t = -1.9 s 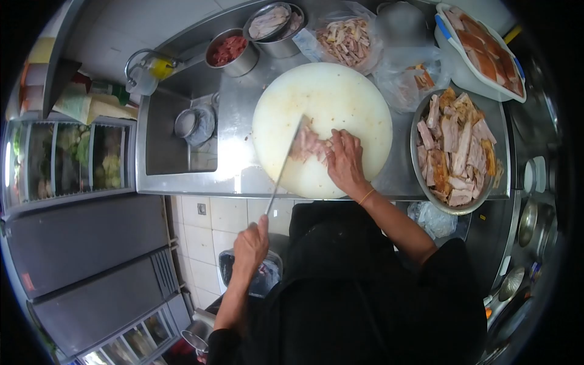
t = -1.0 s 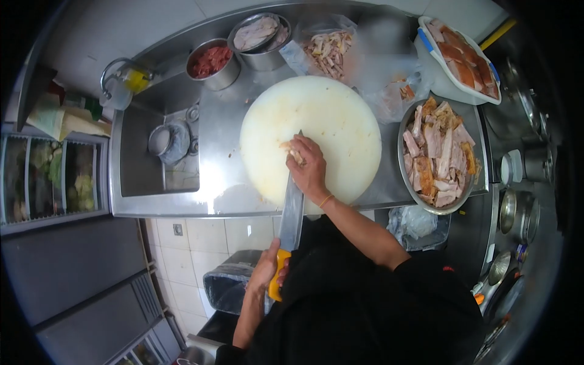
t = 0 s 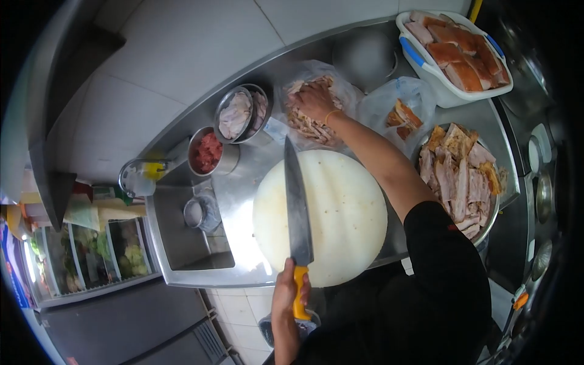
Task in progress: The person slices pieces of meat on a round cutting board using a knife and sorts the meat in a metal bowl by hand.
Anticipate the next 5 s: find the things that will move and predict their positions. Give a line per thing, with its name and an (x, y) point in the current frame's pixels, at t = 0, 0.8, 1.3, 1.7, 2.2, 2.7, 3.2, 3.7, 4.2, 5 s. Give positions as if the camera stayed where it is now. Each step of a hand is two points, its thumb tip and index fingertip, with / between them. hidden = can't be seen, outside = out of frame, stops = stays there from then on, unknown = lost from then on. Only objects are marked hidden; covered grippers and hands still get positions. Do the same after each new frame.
yellow-handled knife: (300, 235) (285, 262) (297, 276) (312, 274) (342, 264) (349, 272) (302, 298) (274, 315) (276, 312) (273, 310)
long pork belly strip: (462, 190) (462, 190) (453, 184) (465, 186) (460, 184) (455, 199) (365, 255) (313, 266) (299, 257) (313, 237)
left hand: (287, 257)/(307, 279) (271, 282)/(290, 297) (284, 295)/(298, 308) (302, 296)/(317, 307) (333, 289)/(346, 301) (342, 293)/(355, 306) (300, 319)/(321, 325) (275, 332)/(297, 338) (275, 325)/(295, 334) (271, 324)/(289, 334)
right hand: (296, 100)/(297, 98) (380, 235)/(381, 227) (446, 202)/(454, 195) (461, 204)/(460, 197) (468, 196)/(459, 194) (469, 202)/(455, 194) (379, 272)/(369, 258) (312, 263)/(308, 254) (281, 254)/(276, 241) (317, 235)/(330, 210)

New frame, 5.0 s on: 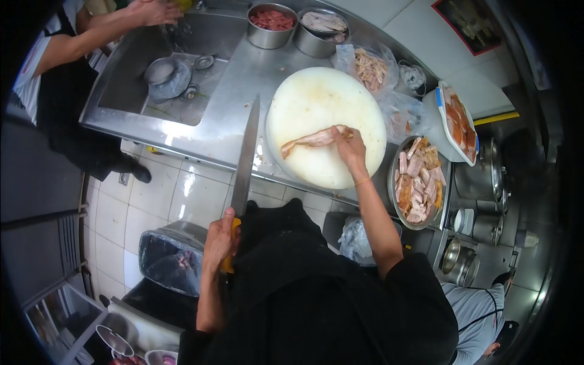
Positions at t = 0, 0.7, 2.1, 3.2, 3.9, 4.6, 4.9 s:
yellow-handled knife: (241, 187) (268, 195) (282, 170) (286, 188) (306, 170) (329, 196) (328, 205)
long pork belly strip: (316, 139) (304, 134) (304, 134) (309, 144) (327, 129) stops
left hand: (229, 206)/(238, 234) (253, 208)/(255, 240) (268, 175)/(262, 207) (264, 199)/(259, 227) (289, 177)/(284, 203) (314, 211)/(320, 238) (315, 223)/(321, 249)
right hand: (332, 134)/(350, 124) (313, 143)/(315, 139) (318, 154)/(313, 140) (330, 166)/(332, 154) (344, 153)/(341, 143) (348, 149)/(349, 143) (350, 151)/(352, 144)

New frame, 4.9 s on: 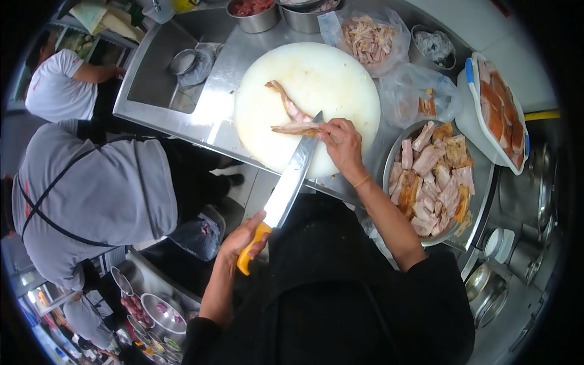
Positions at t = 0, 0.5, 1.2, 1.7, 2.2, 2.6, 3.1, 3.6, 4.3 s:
yellow-handled knife: (283, 194) (291, 179) (290, 175) (292, 171) (306, 165) (304, 178) (270, 162) (262, 178) (261, 184)
long pork belly strip: (295, 114) (298, 112) (306, 115) (315, 118) (325, 121) (314, 120) (313, 117) (289, 144) (307, 152)
short cut piece of pork belly: hidden hidden hidden hidden hidden (360, 150) (347, 83) (343, 94) (343, 94)
left hand: (262, 211)/(265, 239) (271, 192)/(270, 220) (269, 192)/(264, 215) (270, 191)/(261, 206) (277, 196)/(268, 212) (279, 200)/(267, 217) (252, 195)/(256, 218) (247, 213)/(245, 229) (246, 213)/(239, 227)
right hand: (320, 136)/(322, 128) (315, 137)/(319, 126) (338, 136)/(349, 120) (347, 151)/(350, 145) (352, 159)/(355, 153) (359, 157)/(362, 152) (338, 92)/(356, 76) (307, 166)/(307, 152) (323, 166)/(327, 147)

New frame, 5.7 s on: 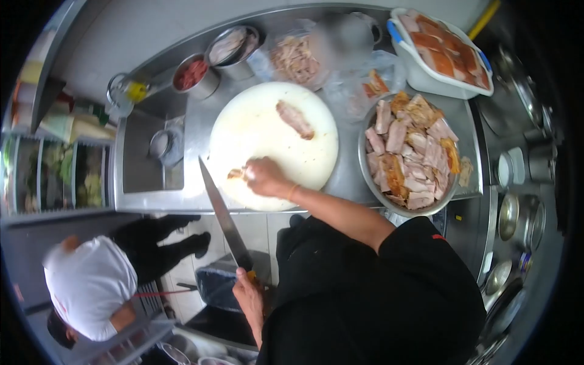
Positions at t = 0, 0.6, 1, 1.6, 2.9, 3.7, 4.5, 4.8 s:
yellow-handled knife: (232, 237) (232, 226) (244, 218) (235, 226) (269, 225) (266, 218) (262, 219) (271, 231)
long pork belly strip: (246, 173) (364, 61) hidden hidden hidden hidden hidden hidden
short cut piece of pork belly: (295, 120) (295, 120) (295, 120) (277, 168) (276, 180) (279, 176) (281, 175) (284, 175)
left hand: (236, 268)/(256, 283) (235, 255)/(254, 270) (245, 247)/(261, 265) (237, 254)/(257, 269) (266, 258)/(268, 274) (260, 244)/(264, 261) (255, 247)/(260, 264) (262, 265)/(264, 282)
right hand: (250, 177)/(248, 171) (362, 69)/(367, 59) (303, 107)/(310, 95) (278, 152)/(277, 143) (278, 178)/(274, 175) (283, 172)/(278, 169) (288, 168)/(283, 163) (286, 167)/(283, 164)

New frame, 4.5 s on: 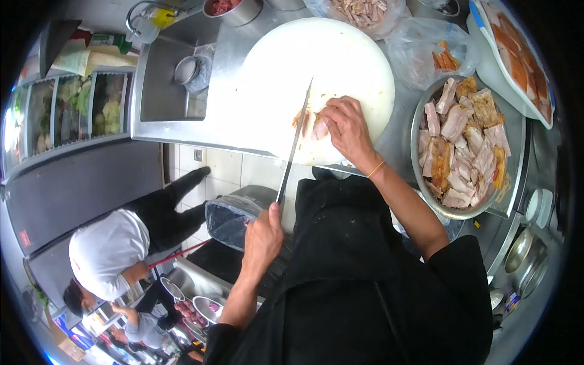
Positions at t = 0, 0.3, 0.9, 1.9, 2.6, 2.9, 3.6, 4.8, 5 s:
yellow-handled knife: (287, 172) (295, 188) (286, 171) (298, 177) (296, 178) (301, 160) (303, 168) (264, 181) (274, 179)
short cut piece of pork belly: (320, 126) (323, 126) (324, 126) (328, 122) (334, 118) (333, 117) (336, 113) hidden hidden
bunch of sliced pork strips: hidden (302, 113) (302, 113) (302, 113) (302, 113) (302, 113) (302, 113) (289, 120) (280, 110)
left hand: (274, 203)/(275, 221) (278, 226)/(275, 243) (272, 203)/(273, 221) (278, 212)/(274, 228) (273, 213)/(268, 227) (281, 194)/(275, 210) (286, 199)/(279, 218) (247, 196)/(253, 224) (258, 191)/(262, 219)
right hand: (330, 120)/(325, 112) (328, 118)/(325, 114) (331, 117)/(328, 115) (335, 116)/(333, 111) (342, 116)/(338, 110) (342, 117)/(338, 114) (343, 115)/(341, 112) (300, 105)/(309, 84) (280, 112)/(288, 92)

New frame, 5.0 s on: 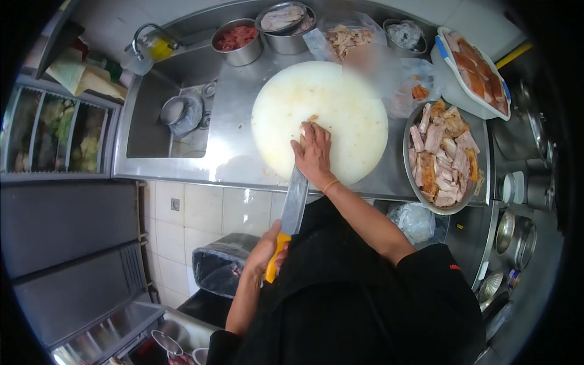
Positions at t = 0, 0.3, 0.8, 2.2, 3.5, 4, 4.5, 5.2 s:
yellow-handled knife: (294, 206) (302, 193) (332, 106) (295, 162) (290, 184) (299, 198) (311, 199) (316, 195)
bunch of sliced pork strips: (307, 137) (318, 114) (342, 31) hidden hidden hidden hidden hidden
flat rectangular pork slab: hidden hidden hidden (459, 175) (338, 129) (335, 142) (334, 154) (333, 154)
left hand: (278, 220)/(285, 247) (285, 203)/(291, 232) (317, 116)/(327, 146) (275, 177)/(284, 204) (282, 208)/(297, 236) (291, 228)/(295, 255) (301, 234)/(295, 253) (307, 228)/(301, 249)
right hand: (294, 144)/(303, 125) (312, 125)/(312, 112) (331, 36)/(330, 30) (454, 164)/(463, 158) (351, 141)/(343, 108) (334, 152)/(331, 130) (333, 151)/(333, 138) (334, 151)/(335, 139)

